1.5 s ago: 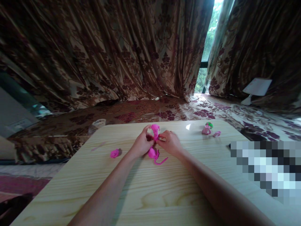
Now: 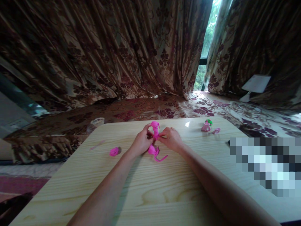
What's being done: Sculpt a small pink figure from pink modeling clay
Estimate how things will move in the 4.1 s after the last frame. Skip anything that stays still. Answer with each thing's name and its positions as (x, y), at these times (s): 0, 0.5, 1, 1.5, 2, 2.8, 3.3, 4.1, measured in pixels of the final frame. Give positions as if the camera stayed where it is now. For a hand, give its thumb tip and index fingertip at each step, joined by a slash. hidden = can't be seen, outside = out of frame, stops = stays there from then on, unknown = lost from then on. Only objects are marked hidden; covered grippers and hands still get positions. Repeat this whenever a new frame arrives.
pink clay figure: (156, 129) (155, 129) (155, 130) (156, 129) (156, 129) (155, 129) (156, 130) (149, 128)
left hand: (156, 139)/(154, 125) (157, 138)/(153, 125) (156, 139)/(154, 125) (154, 138)/(153, 126) (155, 139)/(153, 126) (155, 126)/(153, 114) (153, 127)/(150, 113) (154, 131)/(153, 128)
right hand: (158, 138)/(158, 138) (158, 138)/(159, 138) (158, 138)/(159, 137) (161, 138)/(160, 138) (160, 137)/(160, 138) (166, 129)/(164, 125) (165, 132)/(163, 128) (161, 137)/(158, 135)

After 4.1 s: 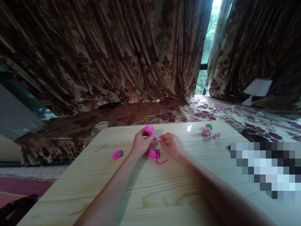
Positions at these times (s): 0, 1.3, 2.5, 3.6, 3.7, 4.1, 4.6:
pink clay figure: (150, 132) (156, 135) (157, 135) stops
large pink clay lump: (153, 154) (153, 154) (153, 154) (153, 154) (154, 153) (146, 158) (146, 160)
long pink clay strip: (161, 163) (161, 163) (161, 163) (161, 163) (160, 162) (157, 154) (164, 149)
left hand: (155, 135)/(154, 132) (158, 138)/(159, 134) (159, 140)/(159, 138) (152, 147)/(154, 141) (154, 155)/(158, 146) (150, 162)/(153, 157) (159, 154)/(162, 146)
right hand: (162, 141)/(159, 139) (165, 134)/(162, 133) (168, 136)/(164, 134) (168, 145)/(166, 147) (163, 156)/(164, 158) (162, 155)/(161, 159) (166, 147)/(164, 151)

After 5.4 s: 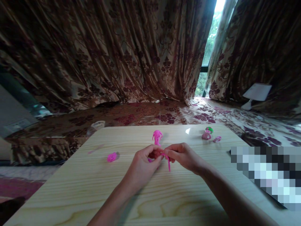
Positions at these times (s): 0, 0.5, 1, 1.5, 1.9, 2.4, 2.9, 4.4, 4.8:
long pink clay strip: (166, 158) (164, 156) (157, 163) (160, 175) stops
short pink clay strand: hidden hidden (167, 146) (168, 139) (166, 144) hidden hidden (168, 141) (159, 144)
left hand: (163, 156)/(165, 153) (162, 154)/(163, 154) (162, 155)/(163, 157) (165, 149)/(170, 148) (167, 147)/(167, 143) (153, 164)/(177, 155) (148, 160)/(172, 156) (154, 120)/(155, 122) (153, 127)/(155, 129)
right hand: (165, 153)/(164, 160) (164, 154)/(161, 154) (170, 145)/(169, 153) (172, 141)/(171, 142) (174, 148)/(166, 144) (160, 191)/(155, 156) (154, 187)/(151, 153) (168, 136)/(167, 139) (159, 139)/(157, 145)

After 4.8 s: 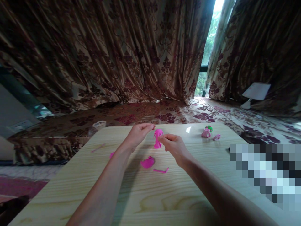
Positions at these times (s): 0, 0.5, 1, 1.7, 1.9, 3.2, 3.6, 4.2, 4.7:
short pink clay strand: (159, 141) (155, 140) (154, 139) (154, 138) (154, 138) hidden hidden hidden hidden
left hand: (154, 126)/(156, 127) (153, 128)/(155, 127) (154, 129)/(158, 129) (154, 129)/(158, 129) (154, 130)/(158, 129) (154, 130)/(158, 129) (151, 129)/(154, 128) (157, 141)/(156, 143) (155, 144)/(155, 145)
right hand: (160, 137)/(158, 142) (156, 138)/(155, 143) (155, 138)/(155, 143) (155, 138)/(155, 143) (154, 138)/(154, 143) (164, 147)/(162, 149) (161, 145)/(162, 140) (160, 144)/(159, 142) (161, 144)/(159, 143)

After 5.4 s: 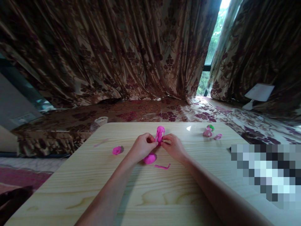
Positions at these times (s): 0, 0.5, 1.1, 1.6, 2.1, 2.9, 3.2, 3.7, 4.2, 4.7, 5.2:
left hand: (157, 143)/(155, 143) (158, 142)/(157, 143) (156, 141)/(155, 136) (155, 139)/(154, 142) (154, 137)/(154, 142) (150, 135)/(152, 135) (153, 134)/(154, 133) (151, 131)/(153, 129) (157, 133)/(156, 134) (155, 133)/(154, 133) (160, 134)/(160, 134)
right hand: (162, 142)/(161, 140) (163, 142)/(161, 140) (163, 142)/(162, 139) (156, 137)/(152, 136) (155, 136)/(154, 137) (162, 137)/(156, 130) (164, 143)/(165, 139) (159, 140)/(160, 143) (161, 141)/(161, 143) (168, 136)/(165, 133) (164, 133)/(162, 138)

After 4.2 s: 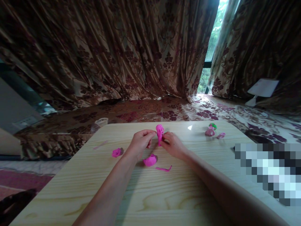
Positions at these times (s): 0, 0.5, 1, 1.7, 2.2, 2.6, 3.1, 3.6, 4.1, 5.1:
left hand: (157, 134)/(156, 135) (155, 134)/(154, 134) (160, 135)/(160, 135) stops
right hand: (161, 141)/(162, 144) (169, 136)/(166, 134) (165, 134)/(162, 139) (164, 134)/(161, 138) (163, 135)/(161, 139) (163, 136)/(160, 139) (163, 135)/(161, 139) stops

